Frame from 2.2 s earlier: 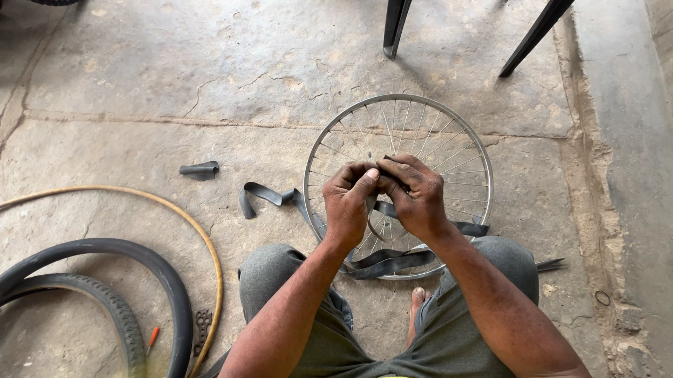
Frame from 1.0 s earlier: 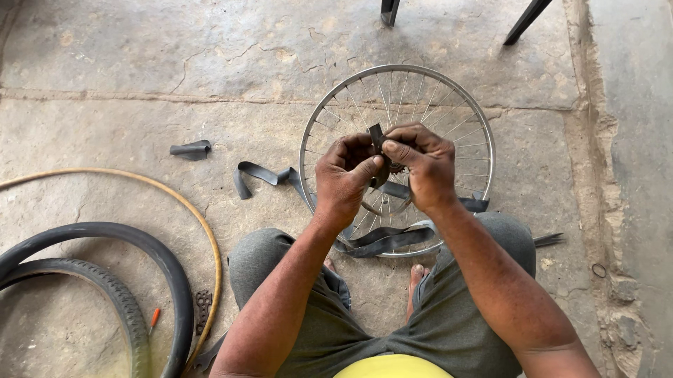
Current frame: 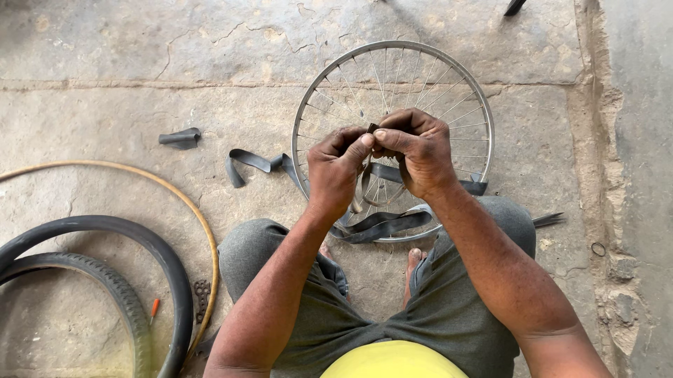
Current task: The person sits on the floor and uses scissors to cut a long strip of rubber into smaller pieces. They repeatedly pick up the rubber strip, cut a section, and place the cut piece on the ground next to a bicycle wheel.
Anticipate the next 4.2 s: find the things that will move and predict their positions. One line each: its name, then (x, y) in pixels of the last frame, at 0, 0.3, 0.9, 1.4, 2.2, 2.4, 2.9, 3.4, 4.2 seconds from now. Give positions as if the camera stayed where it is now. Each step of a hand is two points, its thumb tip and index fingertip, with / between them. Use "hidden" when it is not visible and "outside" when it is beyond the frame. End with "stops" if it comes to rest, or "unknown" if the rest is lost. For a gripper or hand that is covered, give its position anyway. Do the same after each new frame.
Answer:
left hand: (367, 140)/(371, 134) (349, 142)/(355, 140) (365, 154)/(366, 147) (364, 157)/(361, 151) (364, 148)/(364, 151) (366, 151)/(365, 143) (363, 161)/(357, 140) (368, 171)/(362, 150) (367, 171)/(364, 167)
right hand: (381, 133)/(382, 125) (374, 147)/(358, 149) (378, 160)/(380, 152) (371, 160)/(373, 152) (373, 152)/(374, 143) (375, 156)/(376, 150) (388, 161)/(370, 140) (379, 171)/(376, 170) (379, 167)/(375, 165)

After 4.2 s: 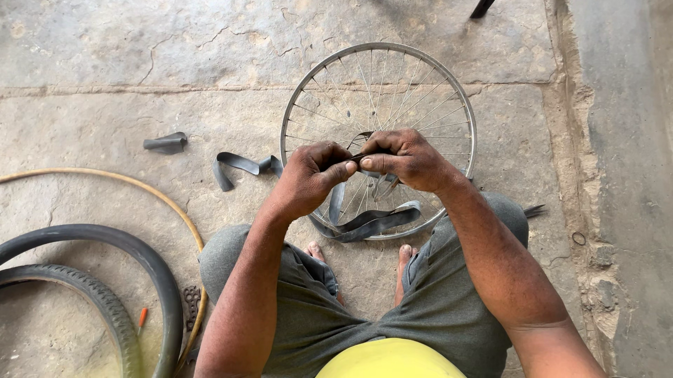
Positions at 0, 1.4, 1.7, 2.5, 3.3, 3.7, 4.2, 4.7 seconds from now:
right hand: (365, 164)/(362, 163) (363, 165)/(359, 160) (363, 167)/(360, 163) (364, 167)/(360, 163) (369, 164)/(370, 158) (367, 163)/(361, 143) (351, 176)/(344, 155) (350, 178)/(344, 157)

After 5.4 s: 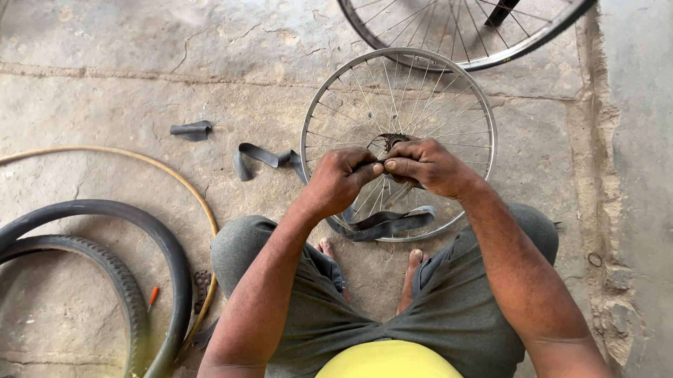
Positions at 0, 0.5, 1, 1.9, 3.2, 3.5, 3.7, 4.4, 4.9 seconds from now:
narrow black rubber strip: (383, 166) (388, 169) (389, 167) (395, 162) (550, 156) (583, 154) (560, 150) (566, 137) (546, 117)
long wide grey rubber strip: (383, 224) (383, 224) (383, 224) (383, 224) (383, 224) (383, 224) (383, 224) (413, 180) (419, 277)
left hand: (380, 168)/(375, 167) (387, 169)/(381, 167) (386, 168)/(383, 165) (389, 165)/(387, 163) (371, 185)/(369, 174) (367, 200)/(354, 185) (365, 200)/(353, 195) (425, 188)/(425, 186) (417, 288)/(410, 281)
right hand: (388, 164)/(386, 172) (397, 166)/(394, 174) (395, 164)/(395, 176) (408, 159)/(405, 170) unknown

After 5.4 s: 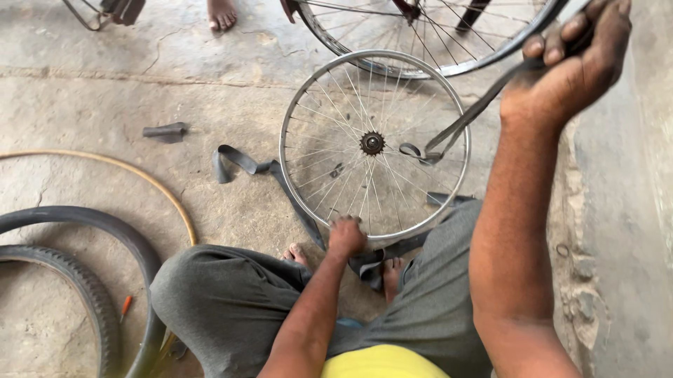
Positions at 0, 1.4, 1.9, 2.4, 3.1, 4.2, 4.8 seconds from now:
silver spoked bicycle wheel: (373, 144) (336, 159) (276, 141) (295, 149) (327, 163) (337, 183) (341, 183)
narrow black rubber strip: (470, 113) hidden hidden (322, 212) (317, 228) (391, 202) (395, 216)
left hand: (369, 231)/(362, 216) (329, 137)/(333, 139) (250, 100)/(214, 104) unknown

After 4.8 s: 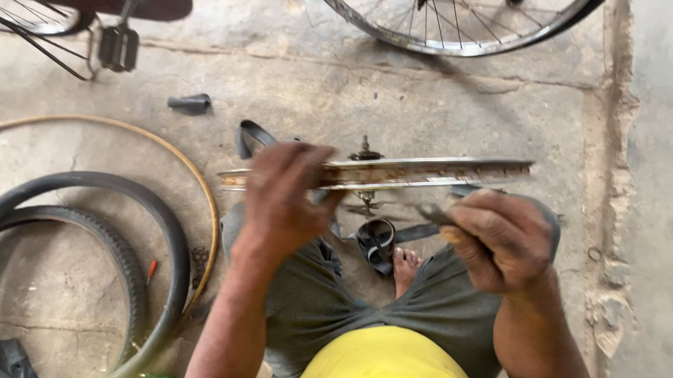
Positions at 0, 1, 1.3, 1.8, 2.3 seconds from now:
silver spoked bicycle wheel: (368, 174) (353, 180) (359, 180) stops
left hand: (346, 185)/(336, 151) (321, 169)/(315, 157) (354, 205)/(321, 156) (386, 195)/(360, 162) (288, 173)/(259, 164)
right hand: (438, 225)/(446, 212) (448, 203)/(455, 190) (457, 213)/(463, 198) (452, 212)/(460, 201) (457, 215)/(465, 204)

